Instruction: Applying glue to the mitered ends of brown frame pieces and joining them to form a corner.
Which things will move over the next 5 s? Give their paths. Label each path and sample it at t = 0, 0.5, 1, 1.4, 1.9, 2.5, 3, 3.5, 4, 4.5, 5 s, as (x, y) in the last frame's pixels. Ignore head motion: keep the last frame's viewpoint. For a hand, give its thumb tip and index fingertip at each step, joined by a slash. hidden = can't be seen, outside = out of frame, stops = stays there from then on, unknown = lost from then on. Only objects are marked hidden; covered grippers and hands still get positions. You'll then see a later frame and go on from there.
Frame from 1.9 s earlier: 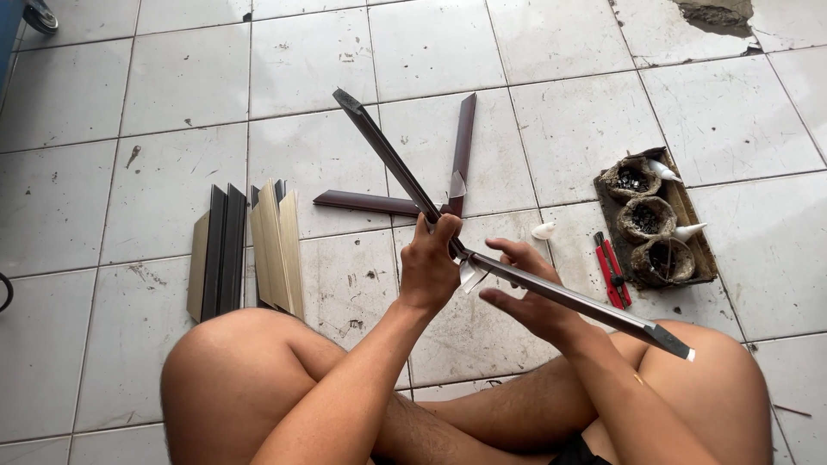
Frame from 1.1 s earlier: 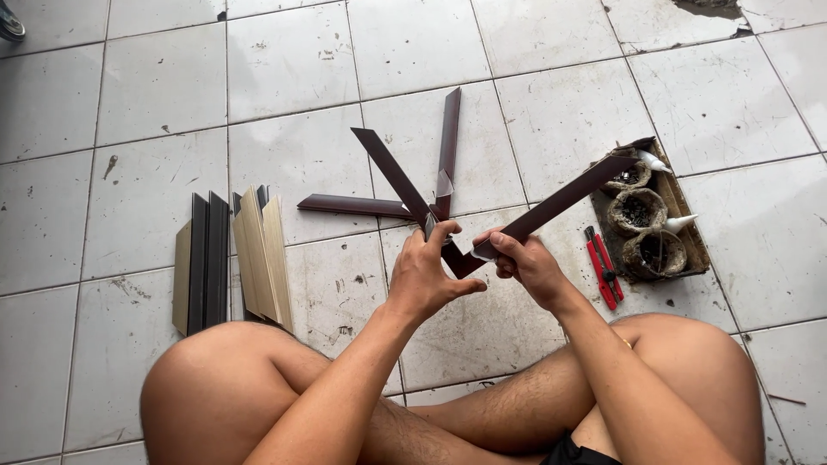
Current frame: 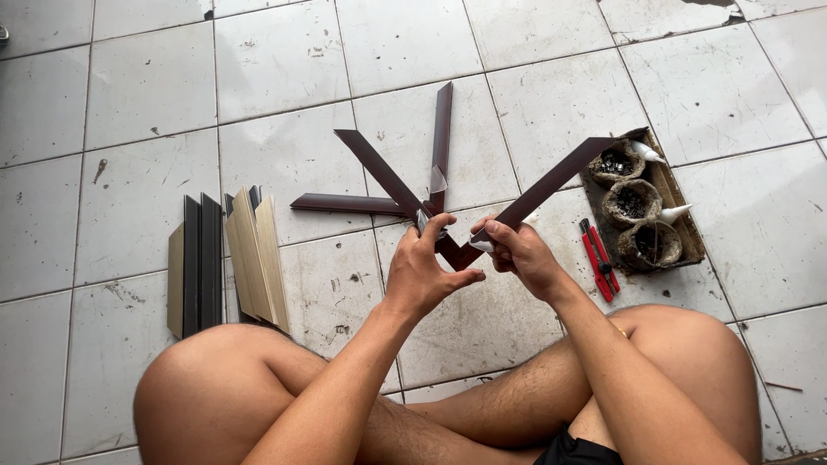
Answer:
left hand: (487, 276)/(452, 220) (477, 268)/(456, 215) (457, 238)/(456, 229) (485, 280)/(456, 234) (454, 230)/(454, 234) (474, 275)/(461, 238) (471, 277)/(459, 239) (476, 275)/(452, 244) (478, 272)/(454, 240) (475, 249)/(468, 192) (422, 222)/(423, 217)
right hand: (490, 226)/(477, 229) (491, 228)/(478, 228) (495, 226)/(482, 229) (496, 226)/(484, 228) (493, 228)/(480, 229) (498, 225)/(485, 228) (493, 227)/(482, 230) (488, 231)/(477, 233) (489, 230)/(478, 232) (469, 241)/(465, 233) (520, 232)/(519, 202)

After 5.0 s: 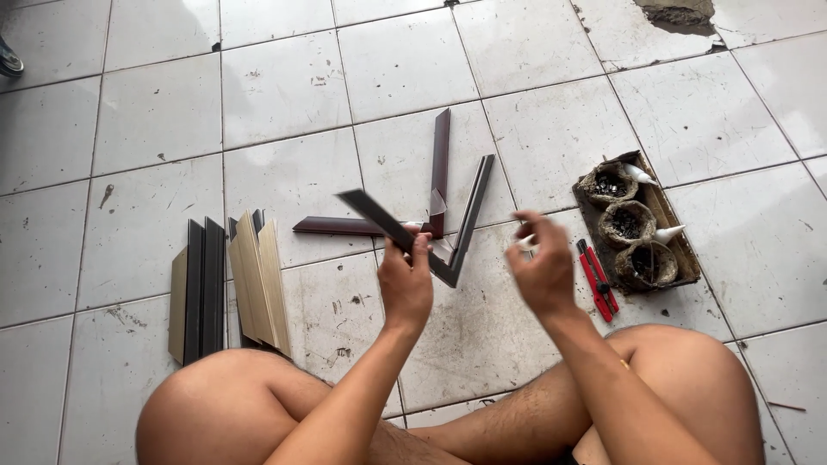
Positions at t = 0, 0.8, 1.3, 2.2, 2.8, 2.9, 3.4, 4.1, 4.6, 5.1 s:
brown L-shaped frame corner: (451, 276) (453, 272) (454, 274) (453, 274) (453, 275) (453, 275) (457, 268) (464, 258) (474, 272) (466, 260)
small white glue bottle: (530, 240) (479, 283) (483, 280) (485, 281) (483, 281) (483, 280) (530, 222) (541, 236) stops
left hand: (421, 236)/(422, 231) (382, 245)/(379, 247) (382, 244)/(378, 246) (382, 244)/(379, 246) (381, 245)/(378, 247) (381, 245)/(378, 247) (381, 244)/(374, 249) (383, 239)/(381, 242) (399, 230)/(395, 232) (398, 218)/(389, 218)
right hand: (515, 246)/(514, 216) (475, 295)/(476, 294) (480, 293)/(487, 297) (480, 293)/(485, 298) (479, 292)/(487, 300) (479, 292)/(485, 300) (525, 228)/(519, 227) (507, 253)/(514, 261) (463, 253)/(501, 240) (537, 222)/(517, 254)

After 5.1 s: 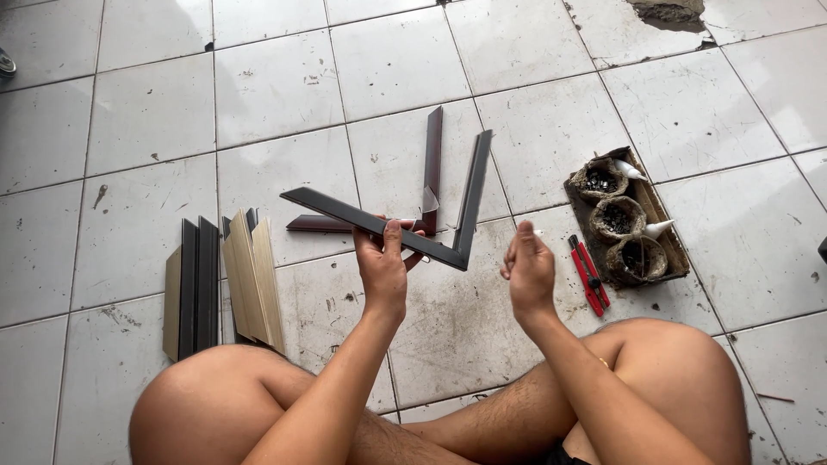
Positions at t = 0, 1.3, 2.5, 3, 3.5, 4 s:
brown L-shaped frame corner: (460, 261) (453, 267) (464, 271) (496, 257) (500, 268) (501, 265)
brown L-shaped frame corner: (428, 229) (428, 229) (428, 229) (428, 229) (409, 278) (369, 291)
left hand: (391, 220)/(382, 220) (393, 222)/(402, 227) (400, 228)/(416, 231) (401, 263)/(392, 221) (408, 288)/(398, 266) (443, 273)/(462, 214)
right hand: (531, 223)/(511, 254) (531, 216)/(509, 243) (486, 230)/(474, 246) (515, 221)/(504, 234) (504, 223)/(498, 237) (505, 217)/(491, 237)

